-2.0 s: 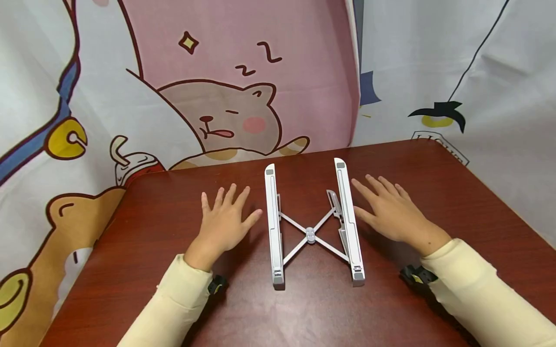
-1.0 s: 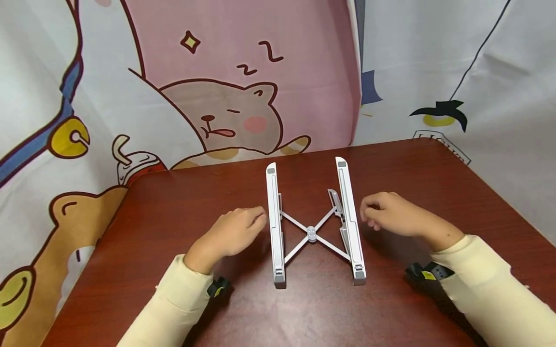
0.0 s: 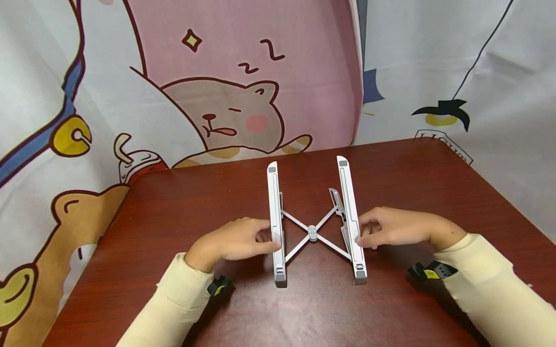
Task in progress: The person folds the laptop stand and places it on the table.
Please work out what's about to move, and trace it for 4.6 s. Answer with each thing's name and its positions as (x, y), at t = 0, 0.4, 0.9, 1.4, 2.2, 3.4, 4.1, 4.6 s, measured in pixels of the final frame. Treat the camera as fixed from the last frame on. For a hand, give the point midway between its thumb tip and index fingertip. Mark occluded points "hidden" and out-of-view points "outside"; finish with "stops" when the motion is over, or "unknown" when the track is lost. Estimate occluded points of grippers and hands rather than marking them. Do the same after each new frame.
left hand: (284, 244) (283, 251) (281, 256) (280, 259) (282, 260) (283, 260) stops
right hand: (367, 245) (366, 251) (364, 254) (364, 254) (360, 252) (357, 251) (354, 252) (348, 252)

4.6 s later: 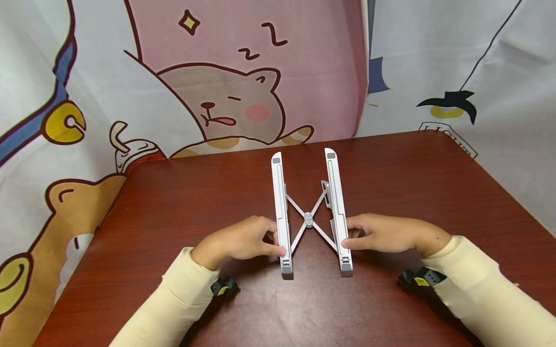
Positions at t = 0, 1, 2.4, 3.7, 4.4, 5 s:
left hand: (287, 254) (291, 256) (293, 258) (298, 260) stops
right hand: (348, 247) (343, 249) (340, 250) (334, 253) (331, 253) (328, 253)

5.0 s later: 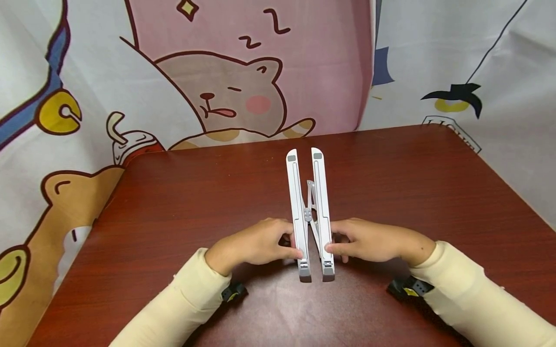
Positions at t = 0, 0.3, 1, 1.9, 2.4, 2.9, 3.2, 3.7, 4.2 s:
left hand: (303, 256) (305, 256) (307, 257) (309, 258) (310, 257) (311, 257) (311, 257) (304, 246) (300, 222)

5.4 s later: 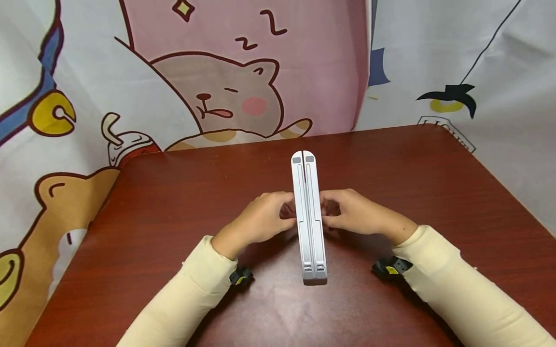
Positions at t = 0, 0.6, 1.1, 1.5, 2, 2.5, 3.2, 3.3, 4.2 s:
right hand: (327, 217) (320, 213) (319, 213) (315, 209) stops

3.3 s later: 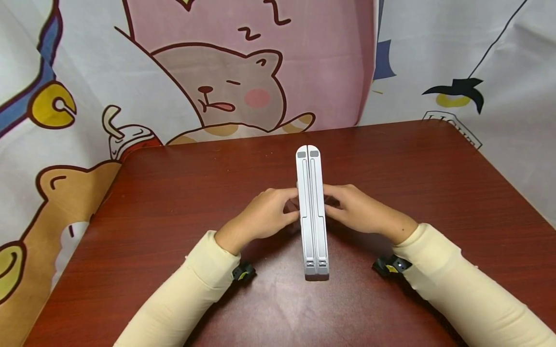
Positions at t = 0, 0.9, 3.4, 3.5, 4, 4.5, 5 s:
silver folding laptop stand: (312, 211) (312, 211) (313, 211) (313, 212) (313, 207) (311, 198) (309, 196)
left hand: (311, 206) (310, 207) (322, 237) (322, 237) (321, 237) (307, 225) (298, 219)

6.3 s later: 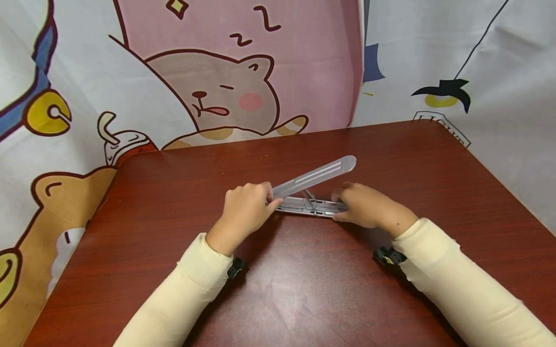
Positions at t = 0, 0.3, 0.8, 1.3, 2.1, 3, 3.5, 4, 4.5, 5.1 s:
silver folding laptop stand: (308, 196) (308, 196) (310, 200) (308, 205) (306, 213) (304, 218) stops
left hand: (281, 203) (281, 202) (282, 201) (285, 213) (284, 219) (288, 220) (290, 219) (291, 217) (294, 210) (304, 218)
right hand: (341, 212) (339, 216) (339, 226) (334, 232) (329, 243) (327, 252) (325, 253) (324, 253) (326, 222) (313, 211)

